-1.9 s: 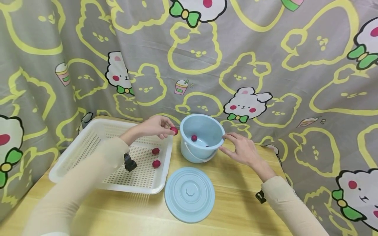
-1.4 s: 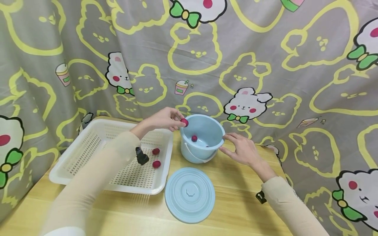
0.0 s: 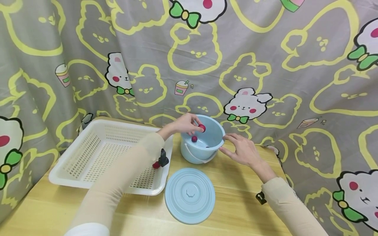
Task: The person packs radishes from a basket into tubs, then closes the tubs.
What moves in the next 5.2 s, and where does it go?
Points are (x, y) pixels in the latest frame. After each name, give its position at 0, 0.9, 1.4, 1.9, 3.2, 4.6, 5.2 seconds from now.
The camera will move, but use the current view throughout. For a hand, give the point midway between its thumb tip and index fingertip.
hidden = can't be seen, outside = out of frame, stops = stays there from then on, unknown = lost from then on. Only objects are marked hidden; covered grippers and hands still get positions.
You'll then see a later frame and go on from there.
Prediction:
left hand: (202, 129) (203, 133) (204, 132) (204, 132) (175, 130) (154, 144) (153, 149)

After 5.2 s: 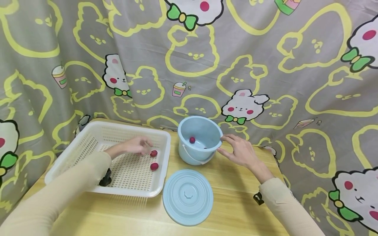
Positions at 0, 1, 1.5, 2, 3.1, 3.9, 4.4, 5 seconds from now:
small red radish: (154, 153) (154, 154) (156, 153) (156, 152) (160, 141) (169, 129) (180, 125) (191, 123)
left hand: (151, 151) (153, 154) (156, 156) (156, 155) (160, 143) (169, 130) (179, 126) (191, 125)

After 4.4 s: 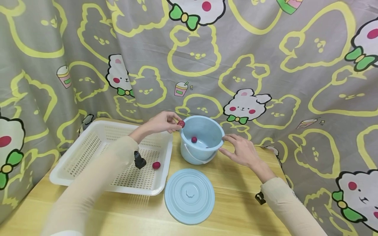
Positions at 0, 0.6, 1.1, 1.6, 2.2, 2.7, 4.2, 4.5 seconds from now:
small red radish: (181, 124) (193, 123) (197, 125) (200, 127) (202, 131) (201, 144) stops
left hand: (181, 125) (193, 124) (197, 126) (200, 129) (203, 133) (203, 132) (190, 133) (184, 135)

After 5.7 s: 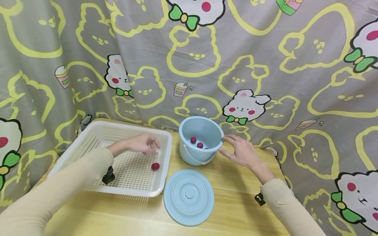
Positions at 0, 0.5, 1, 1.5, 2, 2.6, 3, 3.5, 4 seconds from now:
small red radish: (155, 167) (155, 167) (155, 167) (155, 166) (156, 166) (154, 159) (155, 154) (157, 147) (160, 140)
left hand: (157, 153) (156, 160) (156, 164) (156, 167) (156, 168) (154, 161) (155, 157) (158, 149) (162, 140)

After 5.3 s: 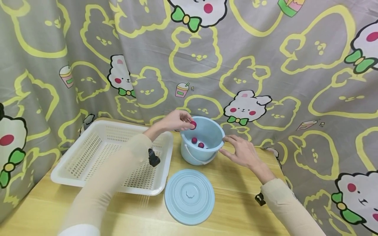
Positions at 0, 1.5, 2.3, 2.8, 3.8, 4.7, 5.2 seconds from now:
left hand: (194, 125) (207, 134) (202, 133) (200, 137) (204, 180) (189, 208) (183, 209)
right hand: (222, 145) (222, 145) (222, 145) (223, 146) (224, 175) (212, 196) (211, 199)

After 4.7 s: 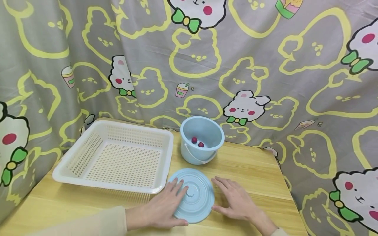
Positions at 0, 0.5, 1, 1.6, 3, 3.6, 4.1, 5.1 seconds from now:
round light blue lid: (190, 195) (191, 195) (195, 195) (198, 195) (199, 194) (200, 194) (202, 195) (215, 189)
left hand: (189, 207) (183, 207) (188, 207) (186, 204) (186, 202) (187, 202) (188, 203) (198, 197)
right hand: (212, 194) (210, 198) (212, 200) (219, 200) (216, 201) (216, 202) (218, 204) (233, 200)

